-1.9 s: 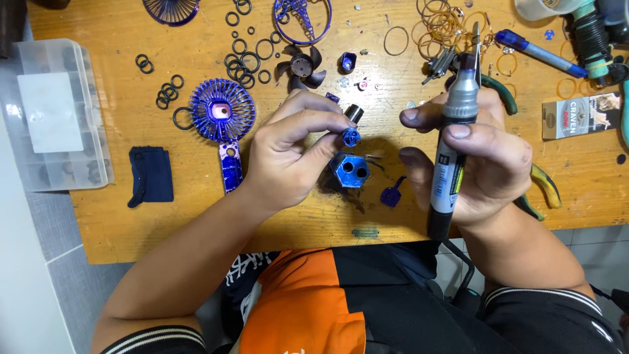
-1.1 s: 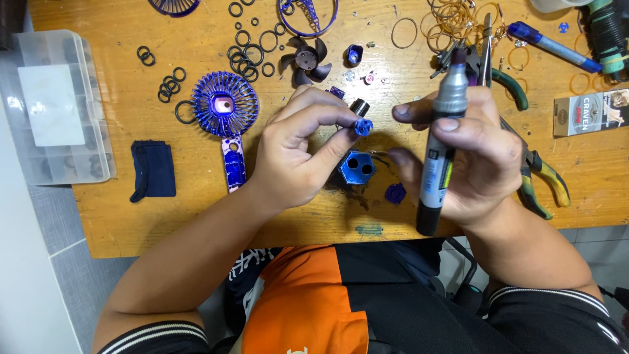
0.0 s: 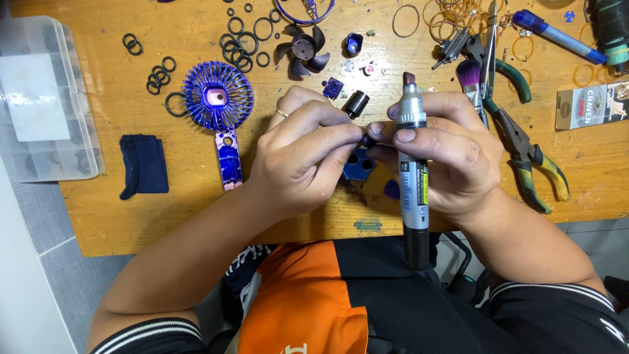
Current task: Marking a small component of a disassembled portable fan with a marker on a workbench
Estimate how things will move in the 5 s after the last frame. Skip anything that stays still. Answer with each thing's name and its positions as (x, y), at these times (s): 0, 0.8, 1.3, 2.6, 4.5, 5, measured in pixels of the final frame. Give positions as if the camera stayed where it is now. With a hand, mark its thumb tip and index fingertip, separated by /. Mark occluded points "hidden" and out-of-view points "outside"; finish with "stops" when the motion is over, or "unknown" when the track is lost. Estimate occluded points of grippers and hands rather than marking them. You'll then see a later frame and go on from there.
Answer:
grey and black permanent marker: (414, 175) (499, 96) (438, 79) (447, 93) hidden hidden
small round blue fan component: (366, 141) (359, 119) (363, 123) (370, 128) (351, 113) (350, 111)
left hand: (357, 130)/(359, 133) (349, 119)/(349, 114) (349, 122)/(355, 117) (352, 114)/(361, 117) (334, 116)/(341, 107) (334, 114)/(341, 102)
right hand: (378, 150)/(404, 140) (475, 115)/(466, 65) (432, 102)/(433, 71) (388, 133)/(421, 75) unknown

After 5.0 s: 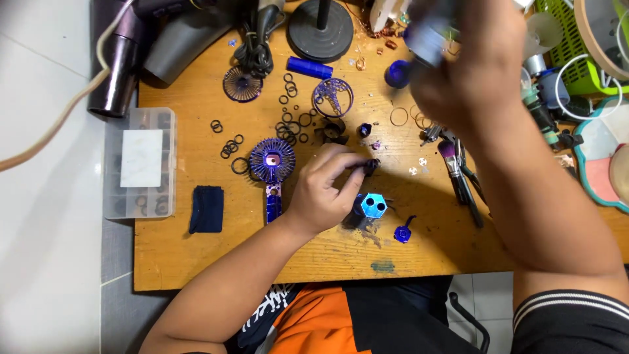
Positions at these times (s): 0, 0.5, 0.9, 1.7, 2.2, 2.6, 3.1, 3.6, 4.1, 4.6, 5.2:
small round blue fan component: (371, 166) (373, 171) (376, 172) (378, 174) (379, 175) stops
left hand: (360, 168)/(365, 161) (362, 170)/(368, 166) (364, 171)/(370, 167) (366, 173)/(372, 168) (366, 172)/(371, 169) stops

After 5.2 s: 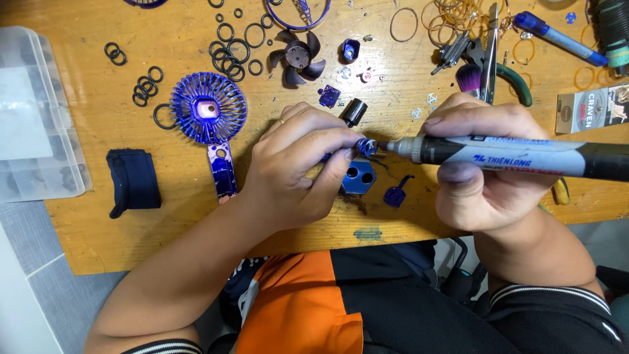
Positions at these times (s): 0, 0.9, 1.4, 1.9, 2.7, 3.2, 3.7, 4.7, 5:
grey and black permanent marker: (506, 156) (506, 165) (505, 177) (504, 176) (500, 185) (500, 192) (502, 185) (462, 164) (456, 164)
small round blue fan component: (367, 148) (366, 150) (365, 151) (365, 150) (362, 147) (365, 143) (367, 142) (354, 141) (352, 133)
left hand: (346, 145)/(357, 137) (346, 148)/(361, 140) (346, 149)/(359, 140) (344, 149)/(358, 141) (342, 144)/(354, 138) (347, 143)/(353, 136) (349, 141)/(355, 136) (339, 133)/(355, 129) (342, 131)/(352, 124)
right hand: (452, 168)/(439, 124) (445, 174)/(447, 129) (436, 179)/(433, 137) (434, 181)/(430, 138) (430, 186)/(427, 145) (428, 192)/(425, 150) (436, 190)/(432, 142) (393, 162)/(457, 157) (389, 159)/(454, 151)

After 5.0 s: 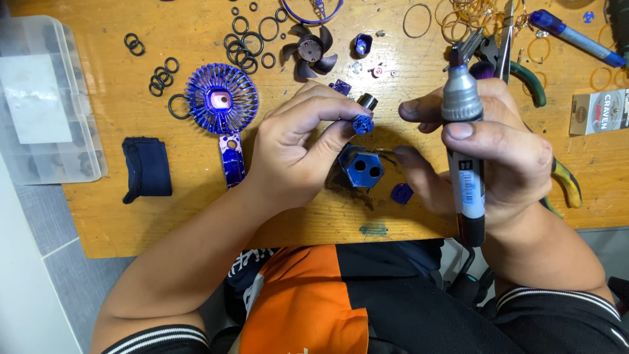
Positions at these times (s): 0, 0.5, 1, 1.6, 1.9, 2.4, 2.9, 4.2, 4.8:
grey and black permanent marker: (466, 155) (440, 164) (437, 146) (437, 142) (440, 139) (435, 141) (433, 143) (440, 154) (440, 157)
small round blue fan component: (363, 124) (380, 140) (380, 138) (380, 138) (381, 138) (379, 136) (377, 135) (371, 126) (371, 132)
left hand: (352, 122)/(362, 115) (360, 132)/(369, 129) (361, 132)/(366, 134) (360, 133)/(364, 134) (360, 136)/(365, 135) (359, 134)/(363, 133) (358, 138)/(361, 134) (354, 125)/(363, 119) (354, 125)/(369, 119)
right hand: (398, 150)/(464, 141) (385, 157)/(436, 144) (390, 150)/(429, 120) (391, 153)/(433, 110) (394, 152)/(440, 106) (392, 148)/(432, 110) (392, 149)/(427, 105) (399, 139)/(440, 108) (398, 141)/(439, 108)

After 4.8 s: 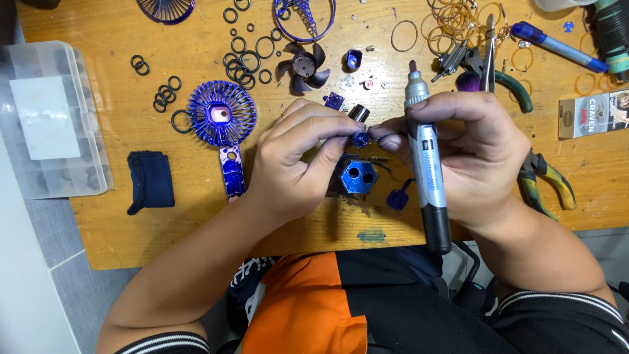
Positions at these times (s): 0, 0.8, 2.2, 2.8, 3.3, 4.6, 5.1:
grey and black permanent marker: (427, 160) (424, 161) (422, 147) (428, 187) (424, 164) (418, 163) (418, 163)
small round blue fan component: (361, 139) (363, 135) (365, 138) (362, 161) (362, 141) (365, 148) (366, 149)
left hand: (344, 133)/(358, 127) (335, 123)/(356, 124) (340, 127)/(358, 128) (354, 142)/(363, 142) (352, 138)/(359, 131) (354, 143)/(364, 136) (354, 143)/(361, 137)
right hand: (387, 146)/(423, 114) (381, 144)/(419, 109) (381, 146)/(411, 96) (373, 179)/(432, 187) (380, 164)/(433, 157) (380, 164)/(422, 136) (379, 166)/(430, 140)

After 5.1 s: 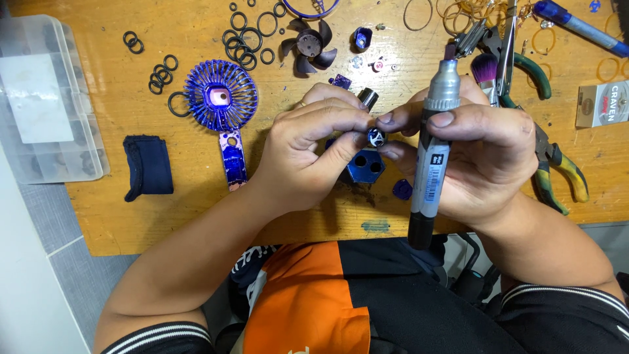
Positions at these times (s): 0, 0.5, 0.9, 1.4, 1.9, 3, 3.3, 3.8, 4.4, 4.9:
grey and black permanent marker: (433, 152) (525, 159) (515, 155) (514, 165) (506, 163) (513, 154) (503, 162) (512, 163) (514, 170) (517, 179)
small round blue fan component: (375, 137) (372, 134) (368, 122) (369, 124) (371, 123) stops
left hand: (363, 130)/(370, 123) (360, 126)/(371, 124) (354, 117)/(363, 110) (353, 120)/(361, 113) (353, 121)/(362, 115) (354, 122)/(363, 117) (353, 121)/(363, 115) (354, 121)/(363, 116) (357, 121)/(364, 116) (352, 118)/(363, 112)
right hand: (390, 155)/(448, 127) (460, 138)/(494, 104) (441, 162)/(452, 110) (425, 158)/(429, 118) (424, 161)/(426, 121) (427, 160)/(427, 119) (423, 159)/(424, 121) (426, 160)/(429, 119) (425, 166)/(429, 123) (428, 169)/(437, 125)

